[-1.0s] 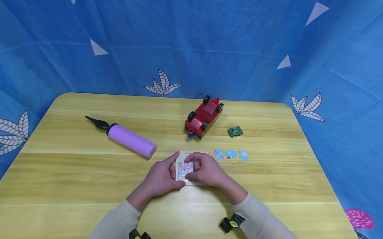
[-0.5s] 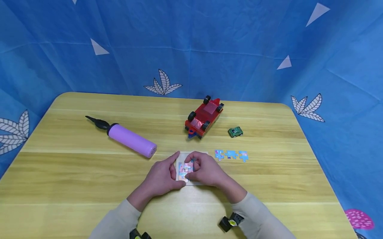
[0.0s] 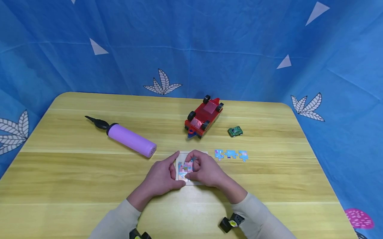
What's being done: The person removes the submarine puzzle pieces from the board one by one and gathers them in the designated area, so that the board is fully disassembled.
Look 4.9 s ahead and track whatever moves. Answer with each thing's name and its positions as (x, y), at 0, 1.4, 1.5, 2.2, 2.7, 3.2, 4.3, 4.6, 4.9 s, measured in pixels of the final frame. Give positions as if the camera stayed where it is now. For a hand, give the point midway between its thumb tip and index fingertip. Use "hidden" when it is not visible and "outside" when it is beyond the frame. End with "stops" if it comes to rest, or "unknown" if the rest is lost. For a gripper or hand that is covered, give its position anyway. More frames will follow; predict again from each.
pink and blue side-edge puzzle piece: (184, 167) (185, 166) (185, 166) (184, 167) (193, 166) (204, 167) (219, 166) stops
right hand: (187, 168) (188, 169) (187, 169) (187, 168) (196, 167) (208, 169) (222, 167) stops

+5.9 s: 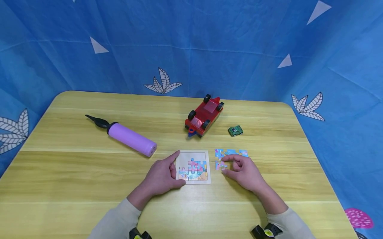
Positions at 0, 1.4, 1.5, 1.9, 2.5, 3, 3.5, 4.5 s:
right hand: (222, 165) (192, 168) stops

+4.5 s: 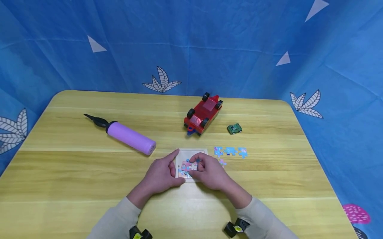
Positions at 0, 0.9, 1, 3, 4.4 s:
pink four-tab center puzzle piece: (190, 166) (203, 168) (206, 168) (232, 164) (232, 162)
right hand: (191, 167) (206, 169) (209, 169) (235, 165) (208, 168)

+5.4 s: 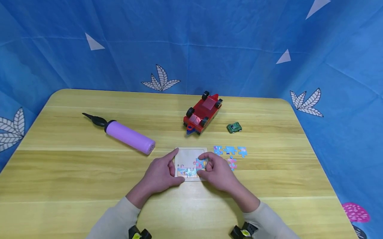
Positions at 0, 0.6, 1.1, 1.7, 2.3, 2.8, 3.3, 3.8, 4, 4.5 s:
blue puzzle piece with pink tab and yellow edge: (201, 163) (201, 163) (200, 164) (197, 165) (196, 166) (206, 169) (222, 174) (240, 171) (245, 168) (245, 163)
right hand: (199, 166) (200, 165) (199, 166) (202, 166) (201, 167) (211, 172) (226, 175) (244, 172) (248, 169) (249, 164)

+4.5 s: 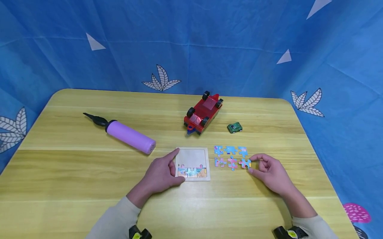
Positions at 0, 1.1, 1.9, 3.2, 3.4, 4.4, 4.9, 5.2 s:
right hand: (249, 164) (248, 164) (223, 166) (187, 165) stops

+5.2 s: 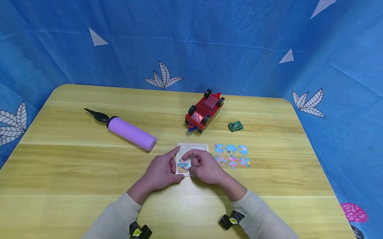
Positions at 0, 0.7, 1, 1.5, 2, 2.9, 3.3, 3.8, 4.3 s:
orange and blue corner puzzle piece: (183, 167) (183, 166) (182, 164) (183, 164) (191, 167) (213, 171) (219, 173) stops
right hand: (187, 164) (185, 167) (185, 165) (185, 165) (194, 168) (215, 172) (221, 173) (223, 175) (223, 176)

